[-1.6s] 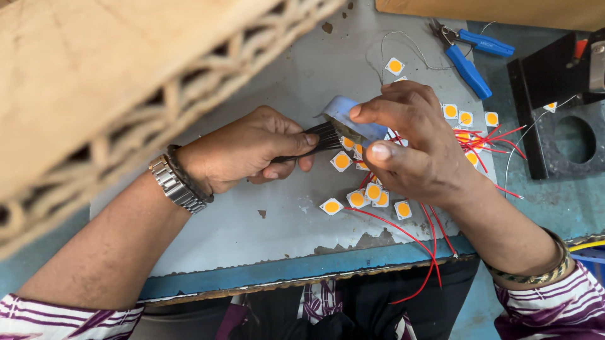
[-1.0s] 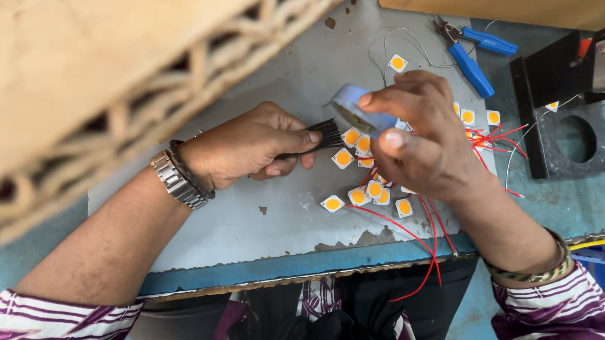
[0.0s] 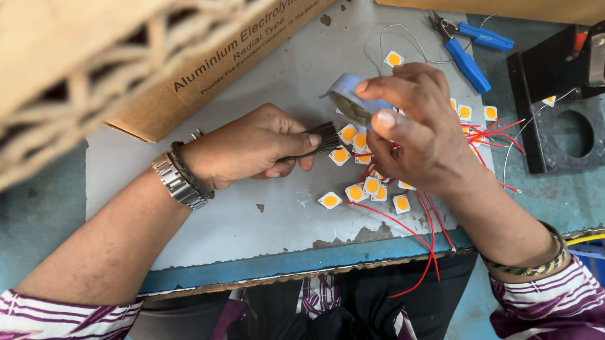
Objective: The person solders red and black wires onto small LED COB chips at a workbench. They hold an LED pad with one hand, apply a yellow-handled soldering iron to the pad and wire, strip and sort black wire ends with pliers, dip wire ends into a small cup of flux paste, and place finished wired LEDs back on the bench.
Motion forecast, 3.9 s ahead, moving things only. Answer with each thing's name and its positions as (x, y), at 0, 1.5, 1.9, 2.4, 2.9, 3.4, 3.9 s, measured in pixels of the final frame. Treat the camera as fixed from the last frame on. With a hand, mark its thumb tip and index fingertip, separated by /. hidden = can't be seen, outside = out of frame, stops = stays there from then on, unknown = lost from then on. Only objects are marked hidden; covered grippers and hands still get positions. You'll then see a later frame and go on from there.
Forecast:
bundle of black wires: (317, 138) (307, 123) (304, 124) (300, 126) (295, 124) (291, 130) (291, 128)
small blue flux cup: (355, 99) (358, 101) (357, 102) (357, 108) (353, 112) (350, 117) (359, 105)
left hand: (321, 142)/(303, 171) (306, 132)/(300, 157) (304, 134)/(300, 154) (306, 137)/(297, 156) stops
right hand: (369, 119)/(375, 117) (363, 135)/(425, 33) (361, 135)/(422, 34) (356, 136)/(413, 50) (352, 138)/(391, 68) (353, 141)/(385, 74) (359, 132)/(405, 65)

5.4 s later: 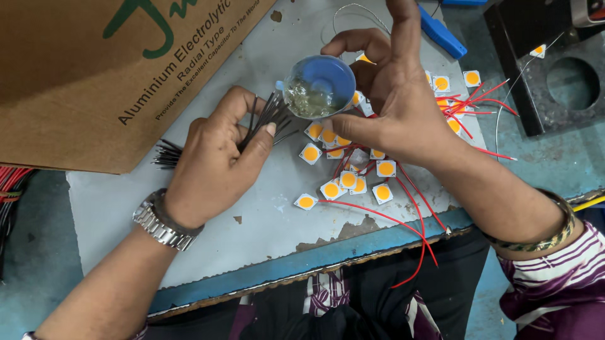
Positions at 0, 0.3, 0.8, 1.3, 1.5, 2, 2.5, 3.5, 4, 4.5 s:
bundle of black wires: (257, 127) (255, 129) (240, 131) (240, 127) (240, 127) (242, 128) (244, 131) (244, 128) (246, 131) (252, 133)
left hand: (271, 130)/(262, 122) (270, 128)/(259, 121) (264, 125)/(255, 120) (262, 124)/(259, 126) (261, 126)/(256, 126) (266, 130)/(243, 144) (267, 131)/(246, 143) (267, 128)/(258, 136) (276, 124)/(265, 123) (282, 127)/(267, 123)
right hand: (333, 120)/outside (332, 116)/outside (334, 113)/outside (334, 113)/outside (334, 113)/outside (334, 117)/outside (331, 125)/outside (335, 115)/(366, 8) (334, 117)/(365, 9) (326, 122)/(351, 15)

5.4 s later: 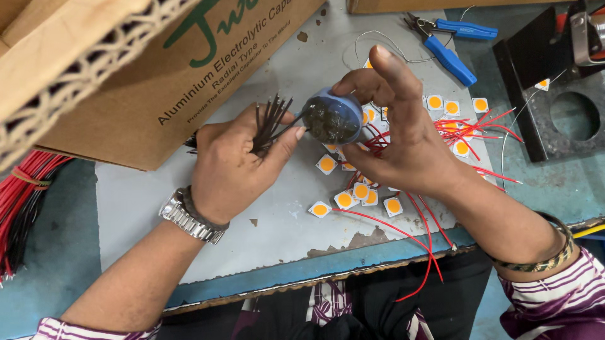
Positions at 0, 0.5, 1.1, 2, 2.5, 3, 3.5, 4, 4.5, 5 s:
bundle of black wires: (262, 141) (255, 140) (256, 137) (260, 137) (257, 129) (263, 133) (275, 136) (268, 156) (256, 205) (238, 263)
small blue flux cup: (333, 117) (339, 109) (337, 112) (336, 117) (346, 102) (375, 65) (452, 63) (452, 83) stops
LED chip with red wire: (320, 209) (320, 209) (320, 209) (320, 209) (320, 209) (320, 209) (320, 209) (320, 209) (323, 207) (311, 243)
left hand: (299, 133)/(285, 120) (296, 130)/(279, 128) (295, 127)/(264, 143) (298, 129)/(269, 142) (292, 127)/(279, 135) (292, 137)/(282, 137) (297, 147)/(283, 146) (291, 168)/(287, 169) (278, 213)/(276, 211) (276, 261)/(257, 259)
right hand: (340, 143)/(375, 51) (348, 135)/(391, 40) (349, 141)/(408, 25) (349, 140)/(391, 39) (352, 130)/(416, 17) (384, 94)/outside (446, 87)/outside (446, 156)/(490, 123) (384, 247)/(390, 245) (391, 264)/(379, 261)

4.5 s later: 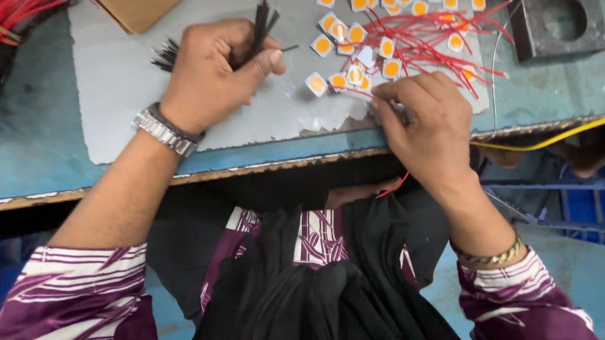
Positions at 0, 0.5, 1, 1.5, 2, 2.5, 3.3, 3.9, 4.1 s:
bundle of black wires: (253, 45) (234, 103) (209, 99) (209, 86) (209, 84) (202, 84) stops
LED chip with red wire: (317, 84) (303, 120) (305, 126) (310, 125) (312, 124) (297, 129) (293, 134) (302, 133) (302, 134)
yellow-handled soldering iron: hidden hidden hidden hidden hidden outside outside (598, 102) (593, 103)
left hand: (274, 56)/(272, 59) (271, 105)/(252, 107) (283, 138)/(299, 113) (284, 139)/(299, 111) (289, 142)/(290, 114) (273, 146)/(268, 122) (268, 154)/(271, 123) (279, 155)/(276, 122) (278, 154)/(272, 124)
right hand: (374, 101)/(380, 94) (379, 116)/(369, 108) (381, 114)/(361, 106) (383, 103)/(362, 95) (449, 98)/(460, 77) outside outside outside outside

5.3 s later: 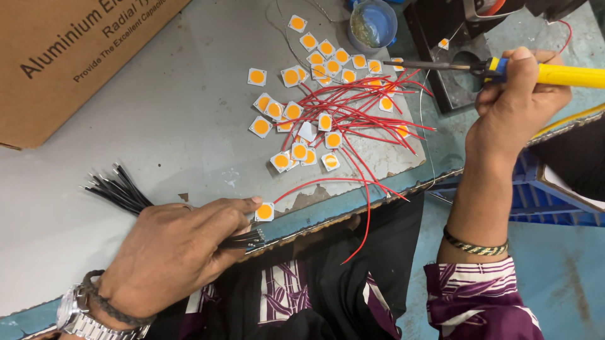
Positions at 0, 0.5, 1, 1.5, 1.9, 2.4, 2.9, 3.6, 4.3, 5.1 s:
bundle of black wires: (144, 208) (144, 206) (145, 206) (145, 207) (147, 209) (157, 207) (158, 205) (161, 206) (163, 205) (137, 208)
LED chip with red wire: (265, 212) (265, 212) (265, 211) (265, 212) (267, 212) (273, 210) (273, 208) (275, 208) (277, 207) (255, 201)
yellow-handled soldering iron: (503, 69) (495, 68) (494, 67) (515, 95) (508, 118) (451, 188) (399, 220) (389, 224) (395, 217) (441, 254)
left hand: (240, 256)/(234, 225) (242, 256)/(236, 223) (243, 253)/(238, 219) (240, 249)/(243, 215) (246, 246)/(249, 215) (253, 243)/(260, 208) (255, 242)/(244, 221) (261, 244)/(252, 217) (264, 243)/(256, 212) (233, 247)/(225, 228)
right hand: (526, 52)/(512, 70) (516, 52)/(502, 70) (516, 51)/(503, 66) (546, 78)/(521, 94) (531, 102)/(511, 120) (471, 184)/(461, 184) (393, 216)/(401, 201) (378, 220)/(387, 206) (389, 210)/(398, 201) (422, 268)/(446, 250)

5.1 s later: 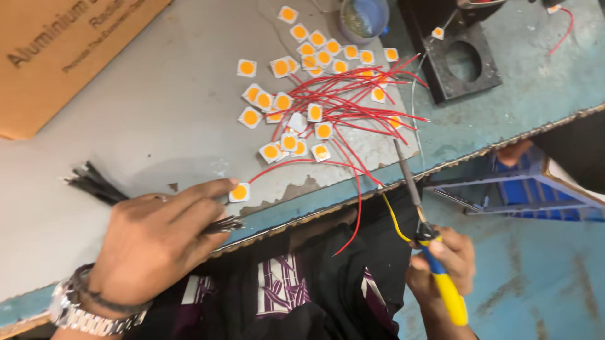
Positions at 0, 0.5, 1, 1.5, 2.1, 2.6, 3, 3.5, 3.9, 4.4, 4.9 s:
bundle of black wires: (118, 198) (120, 201) (118, 204) (116, 203) (132, 203) (133, 202) (132, 202) (131, 203) (134, 203) (133, 203) (124, 202)
yellow-handled soldering iron: (429, 246) (404, 241) (412, 243) (448, 246) (374, 195) (359, 195) (350, 193) (356, 188) (347, 185) (359, 181) (448, 157)
left hand: (218, 237)/(208, 218) (218, 228)/(209, 218) (218, 228)/(211, 215) (226, 226)/(222, 206) (233, 217)/(236, 190) (232, 217)/(231, 192) (232, 218)/(232, 191) (231, 217)/(233, 191) (231, 218)/(229, 192) (231, 218)/(230, 192) (228, 225)/(218, 207)
right hand: (410, 260)/(434, 242) (381, 251)/(398, 242) (385, 250)/(402, 241) (440, 261)/(467, 240) (365, 191)/(375, 180) (347, 192)/(363, 180) (336, 189)/(355, 179) (343, 183)/(361, 173) (332, 182)/(352, 173) (349, 174)/(364, 165) (452, 178)/(455, 160)

